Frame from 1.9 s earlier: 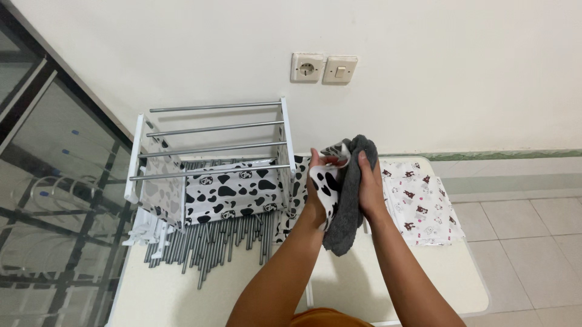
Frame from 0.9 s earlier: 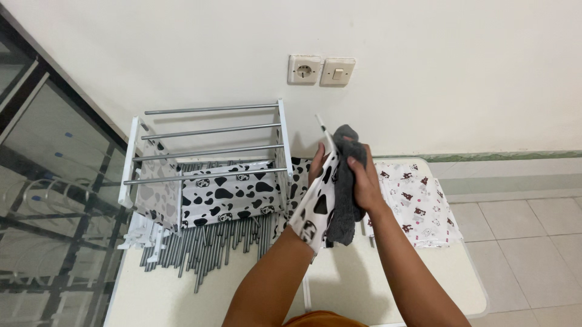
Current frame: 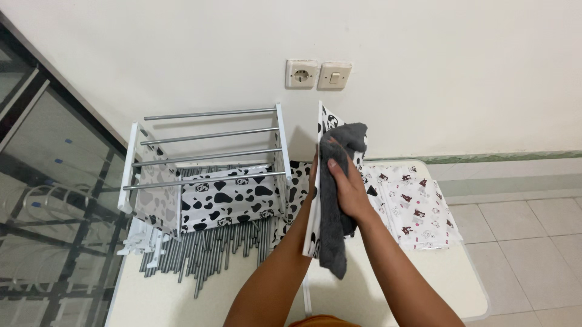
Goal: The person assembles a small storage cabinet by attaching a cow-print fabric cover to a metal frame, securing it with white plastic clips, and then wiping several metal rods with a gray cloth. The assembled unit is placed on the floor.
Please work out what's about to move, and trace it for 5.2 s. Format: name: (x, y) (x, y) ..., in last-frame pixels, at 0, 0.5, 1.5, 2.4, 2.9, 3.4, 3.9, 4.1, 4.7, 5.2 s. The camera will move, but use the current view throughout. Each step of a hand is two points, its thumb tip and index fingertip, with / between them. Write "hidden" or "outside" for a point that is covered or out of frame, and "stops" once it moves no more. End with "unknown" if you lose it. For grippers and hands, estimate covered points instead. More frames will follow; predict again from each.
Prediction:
gray cloth: (334, 195) (333, 202) (348, 193) (336, 190) (349, 190) (353, 193) (345, 201) (336, 205) (335, 207) (338, 183)
cow-print fabric cover: (318, 182) (320, 180) (333, 197) (355, 227) (333, 192) (341, 195) (331, 203) (326, 196) (330, 177) (322, 188)
left hand: (323, 158)/(333, 147) (314, 148)/(334, 145) (325, 150)/(350, 153) (330, 150)/(351, 158) (330, 143)/(343, 163) (331, 144)/(368, 152) (331, 156)/(358, 166) (321, 152)/(351, 169) (307, 149)/(334, 140) (307, 146)/(333, 146)
right hand: (332, 162)/(330, 142) (334, 163)/(331, 158) (344, 146)/(341, 138) (334, 151)/(338, 129) (372, 155)/(356, 153) (377, 152)/(362, 149) (356, 153)/(352, 151) (343, 160)/(336, 163) (338, 157)/(336, 160) (343, 162)/(338, 145)

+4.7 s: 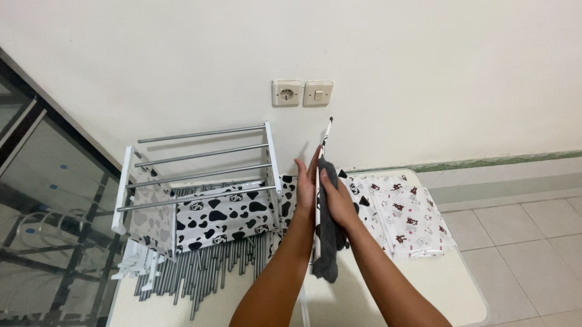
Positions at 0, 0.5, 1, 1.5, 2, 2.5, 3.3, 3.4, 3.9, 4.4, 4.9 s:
gray cloth: (327, 221) (328, 197) (324, 213) (313, 215) (345, 231) (339, 269) (323, 241) stops
cow-print fabric cover: (319, 191) (312, 203) (311, 208) (336, 194) (308, 205) (297, 186) (154, 152) (139, 160) (111, 182) (107, 181) (125, 160)
left hand: (295, 165)/(320, 155) (295, 163)/(320, 161) (301, 167)/(327, 167) (299, 172)/(318, 168) (288, 175)/(307, 171) (249, 155)/(267, 146) (32, 194)/(52, 188) (14, 194)/outside (146, 199)/(148, 191) (121, 201)/(111, 196) (117, 202)/(106, 200)
right hand: (325, 171)/(323, 174) (328, 175)/(323, 160) (317, 175)/(320, 159) (299, 191)/(305, 169) (334, 194)/(340, 194) (363, 189)/(338, 189) (220, 136)/(209, 142) (200, 142)/(190, 149) (200, 151)/(195, 167) (267, 161)/(272, 165) (276, 153)/(272, 154)

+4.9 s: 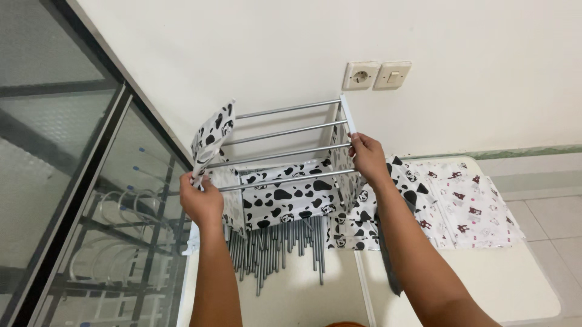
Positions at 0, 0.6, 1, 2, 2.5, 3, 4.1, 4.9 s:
cow-print fabric cover: (212, 141) (295, 133) (268, 135) (255, 166) (275, 204) (274, 203) (265, 172) (264, 165)
metal rod rack frame with cow-print sides: (277, 165) (348, 161) (342, 157) (350, 167) stops
left hand: (205, 180)/(196, 178) (293, 156)/(279, 155) (262, 149)/(251, 147) (259, 186)/(232, 170) (282, 186)/(278, 174) (275, 184)/(274, 175) (269, 184)/(269, 176) (271, 177)/(269, 171)
right hand: (354, 137)/(346, 139) (425, 140)/(419, 143) (414, 138)/(425, 137) (287, 183)/(286, 177) (281, 176)/(280, 173) (277, 175)/(280, 178) (281, 177)/(284, 171) (275, 176)/(286, 171)

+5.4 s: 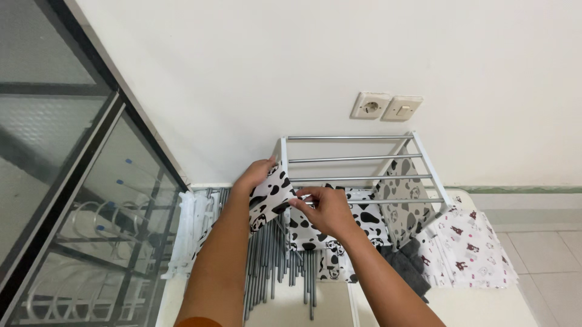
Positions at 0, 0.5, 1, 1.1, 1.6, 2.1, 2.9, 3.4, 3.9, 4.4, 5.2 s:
cow-print fabric cover: (266, 200) (251, 192) (249, 185) (250, 185) (255, 185) (257, 183) (246, 183) (250, 180) (251, 194) (246, 194) (252, 163)
left hand: (272, 157)/(273, 166) (256, 137)/(252, 134) (279, 143)/(276, 137) (278, 146)/(274, 140) (277, 141)/(276, 139) (281, 139)/(279, 136) (310, 175)/(291, 172) (286, 186)/(286, 183) (302, 187)/(302, 187) (301, 149)/(290, 152) (313, 150)/(311, 152)
right hand: (292, 203)/(300, 196) (293, 206)/(299, 197) (304, 190)/(304, 187) (303, 160)/(304, 160) (296, 142)/(295, 139) (296, 143)/(293, 137) (326, 141)/(328, 132) (407, 170)/(421, 157) (411, 173)/(411, 162) (415, 174)/(414, 162) (414, 175)/(418, 164)

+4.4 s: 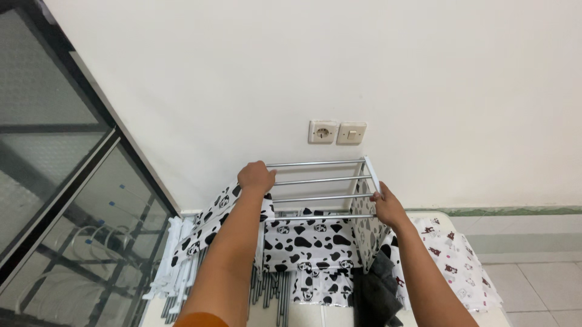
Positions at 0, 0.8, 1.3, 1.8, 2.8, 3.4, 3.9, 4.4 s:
cow-print fabric cover: (221, 213) (231, 187) (236, 191) (235, 196) (226, 196) (261, 192) (294, 192) (303, 192)
left hand: (271, 172)/(262, 176) (286, 174)/(285, 177) (270, 208)/(281, 227) (269, 211)/(276, 225) (300, 191)/(292, 192) (326, 196)/(325, 197) (366, 194)/(357, 186) (329, 190)/(308, 172)

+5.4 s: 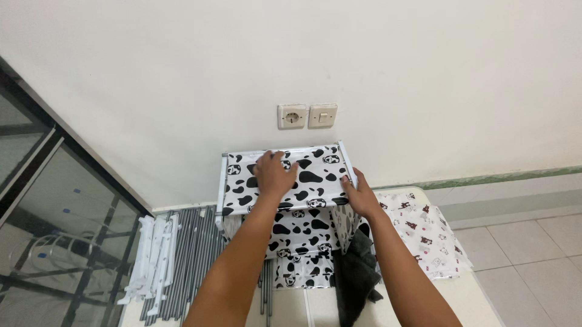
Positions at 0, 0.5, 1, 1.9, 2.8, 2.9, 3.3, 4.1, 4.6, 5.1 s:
left hand: (297, 164)/(281, 152) (285, 178)/(257, 165) (248, 184)/(242, 179) (209, 218)/(219, 218) (207, 219)/(217, 218) (207, 219)/(217, 219) (204, 218)/(197, 208) (223, 223)/(217, 217) stops
right hand: (344, 177)/(354, 168) (339, 182)/(353, 170) (346, 180)/(351, 170) (217, 218)/(218, 222) (223, 223)/(221, 226) (222, 222)/(220, 227) (225, 228)/(223, 227) (228, 209)/(226, 206) stops

